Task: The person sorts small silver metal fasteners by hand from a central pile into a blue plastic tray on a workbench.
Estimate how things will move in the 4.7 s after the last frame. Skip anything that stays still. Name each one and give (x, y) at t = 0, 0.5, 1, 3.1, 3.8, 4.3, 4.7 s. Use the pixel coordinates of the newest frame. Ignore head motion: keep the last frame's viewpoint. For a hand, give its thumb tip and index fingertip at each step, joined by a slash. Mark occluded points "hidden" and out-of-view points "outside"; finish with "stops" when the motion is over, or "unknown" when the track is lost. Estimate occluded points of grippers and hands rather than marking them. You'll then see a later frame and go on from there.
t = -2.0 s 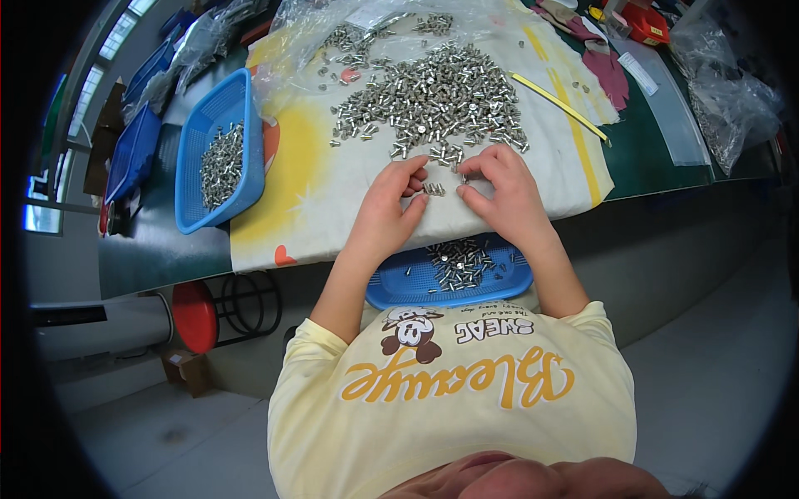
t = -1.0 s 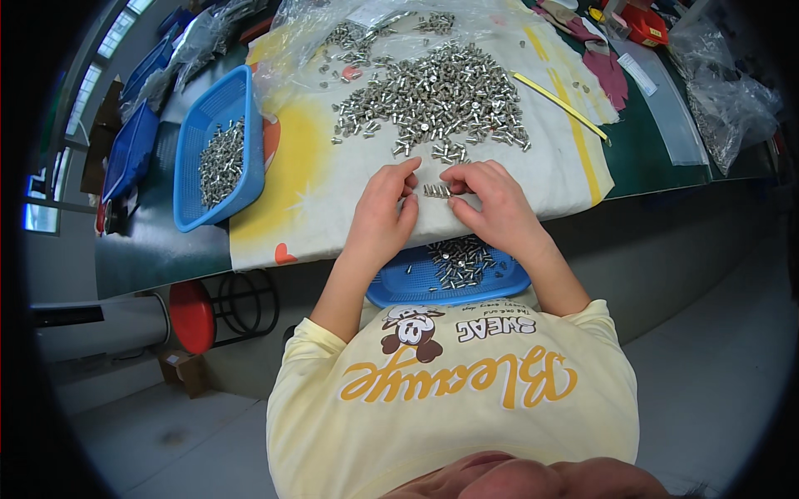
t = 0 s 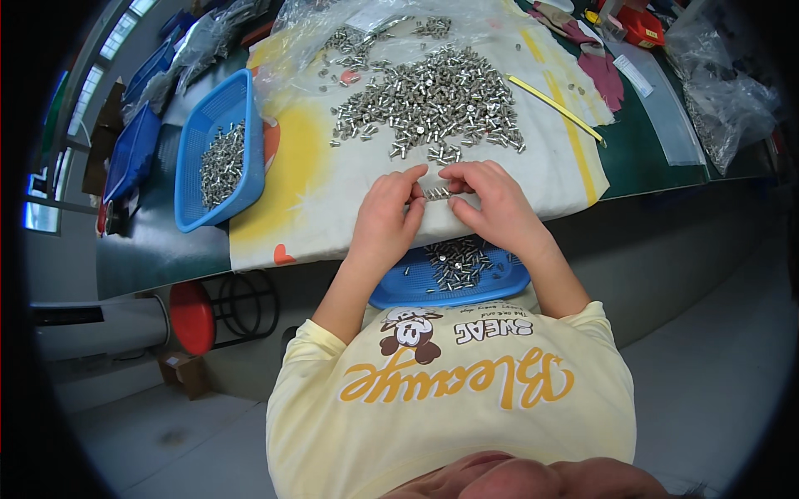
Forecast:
left hand: (417, 202)/(425, 168) (427, 198)/(419, 159) (431, 207)/(427, 164) (429, 183)/(428, 173) (427, 186)/(429, 165) (426, 185)/(427, 159) (429, 185)/(431, 153)
right hand: (456, 202)/(446, 175) (450, 195)/(445, 173) (447, 207)/(443, 188) (447, 182)/(445, 171) (455, 180)/(452, 172) stops

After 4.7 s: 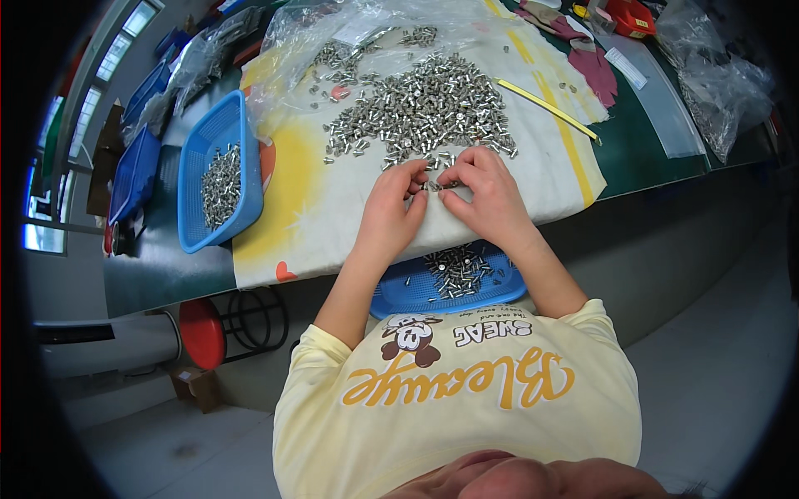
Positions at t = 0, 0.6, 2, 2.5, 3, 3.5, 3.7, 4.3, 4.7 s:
left hand: (424, 196)/(423, 164) (431, 197)/(430, 162) (427, 198)/(428, 167) (418, 200)/(421, 163) (402, 201)/(407, 166) (419, 205)/(419, 171) (422, 196)/(414, 161) (409, 194)/(409, 161) (409, 193)/(405, 161)

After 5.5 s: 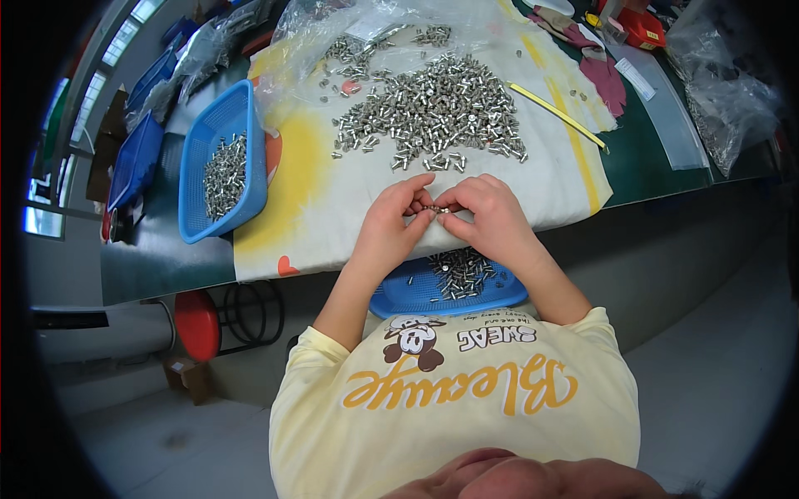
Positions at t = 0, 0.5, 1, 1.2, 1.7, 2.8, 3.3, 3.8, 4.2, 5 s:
handful of silver fasteners: (348, 54) (348, 54) (348, 54) (348, 54) (348, 54) (348, 54) (348, 54) (345, 56) (358, 50) (437, 109)
left hand: (428, 217)/(430, 178) (410, 190)/(404, 154) (388, 170)/(382, 162) (383, 174)/(373, 170) (256, 50)/(244, 42) (418, 155)/(413, 115) (379, 120)/(380, 103) (361, 71)/(348, 58) (383, 60)/(368, 44) (455, 148)/(449, 107)
right hand: (446, 218)/(447, 204) (484, 192)/(482, 161) (455, 181)/(452, 157) (453, 182)/(451, 160) (448, 185)/(444, 162) (444, 178)/(467, 107) (494, 172)/(492, 146) (499, 180)/(499, 154) (501, 178)/(501, 154) (466, 119)/(465, 93)

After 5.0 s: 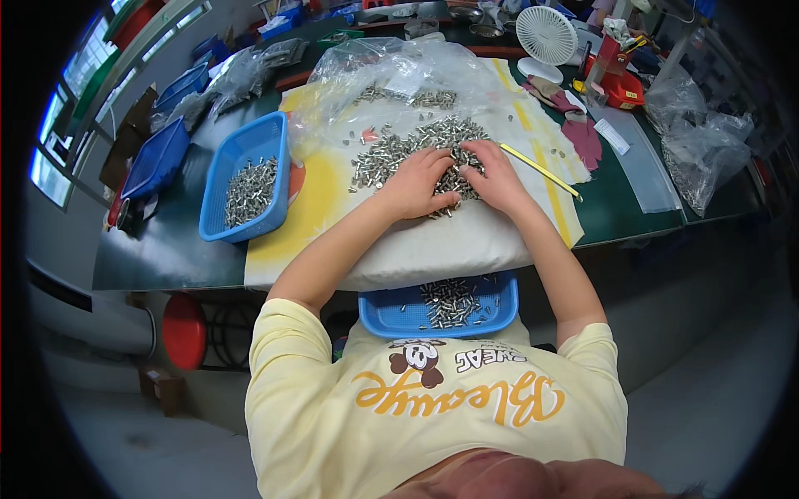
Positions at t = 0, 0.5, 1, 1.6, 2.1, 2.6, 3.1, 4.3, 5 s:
large pile of silver fasteners: (427, 155) (431, 166) (435, 172) stops
left hand: (452, 197)/(449, 162) (425, 243)/(411, 190) (433, 238)/(430, 213) (432, 253)/(427, 233) (430, 254)/(429, 241) (434, 258)/(434, 237) (429, 255)/(430, 225) (430, 257)/(430, 219) (413, 256)/(418, 218)
right hand: (462, 172)/(463, 151) (421, 237)/(411, 209) (451, 240)/(455, 226) (453, 241)/(453, 223) (455, 242)/(452, 230) (456, 250)/(453, 234) (462, 249)/(460, 230) (461, 255)/(460, 243) (457, 260)/(450, 238)

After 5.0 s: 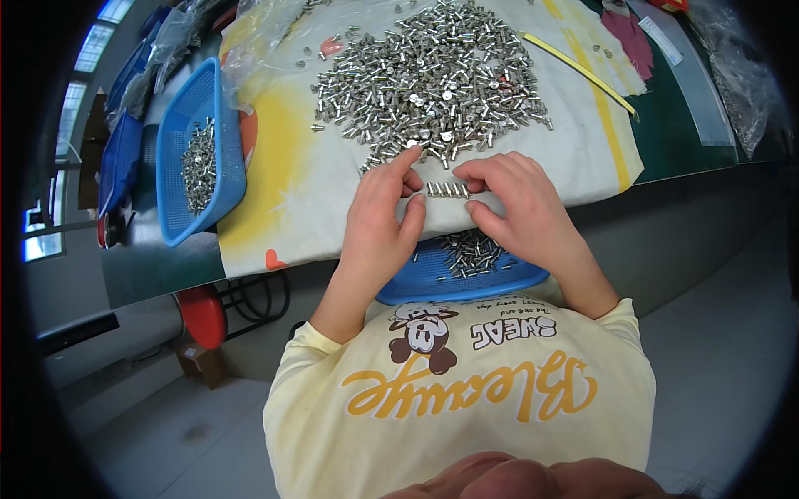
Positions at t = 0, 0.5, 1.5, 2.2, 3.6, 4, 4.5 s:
left hand: (417, 200)/(416, 149) (414, 201)/(414, 154) (440, 193)/(422, 137) (446, 208)/(433, 146) (439, 200)/(440, 155) (442, 198)/(446, 155) (422, 201)/(426, 161)
right hand: (477, 203)/(465, 175) (473, 209)/(457, 178) (480, 186)/(472, 154) (476, 204)/(469, 178) (466, 196)/(467, 181) (468, 201)/(468, 186) (480, 191)/(478, 174)

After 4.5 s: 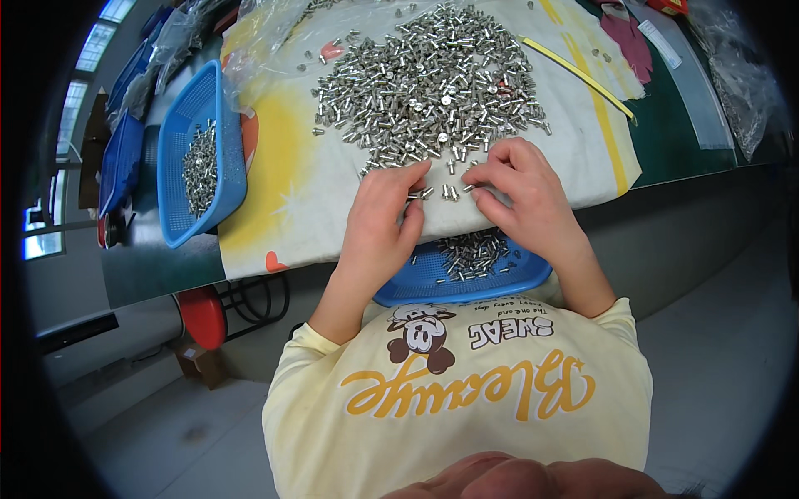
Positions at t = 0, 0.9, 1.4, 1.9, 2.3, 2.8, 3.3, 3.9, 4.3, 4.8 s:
left hand: (421, 204)/(425, 165) (434, 200)/(435, 173) (426, 198)/(418, 190) (420, 194)/(411, 189) (433, 203)/(415, 197) (434, 209)/(425, 200) (418, 210)/(410, 201) (439, 192)/(433, 182) (427, 200)/(430, 187) (436, 192)/(437, 182)
right hand: (478, 194)/(476, 178) (471, 205)/(481, 191) (465, 204)/(477, 196) (448, 210)/(467, 202) (452, 205)/(474, 199) (447, 214)/(449, 195) (467, 242)/(459, 218) (464, 202)/(463, 184) (461, 204)/(462, 181) (465, 197)/(467, 182)

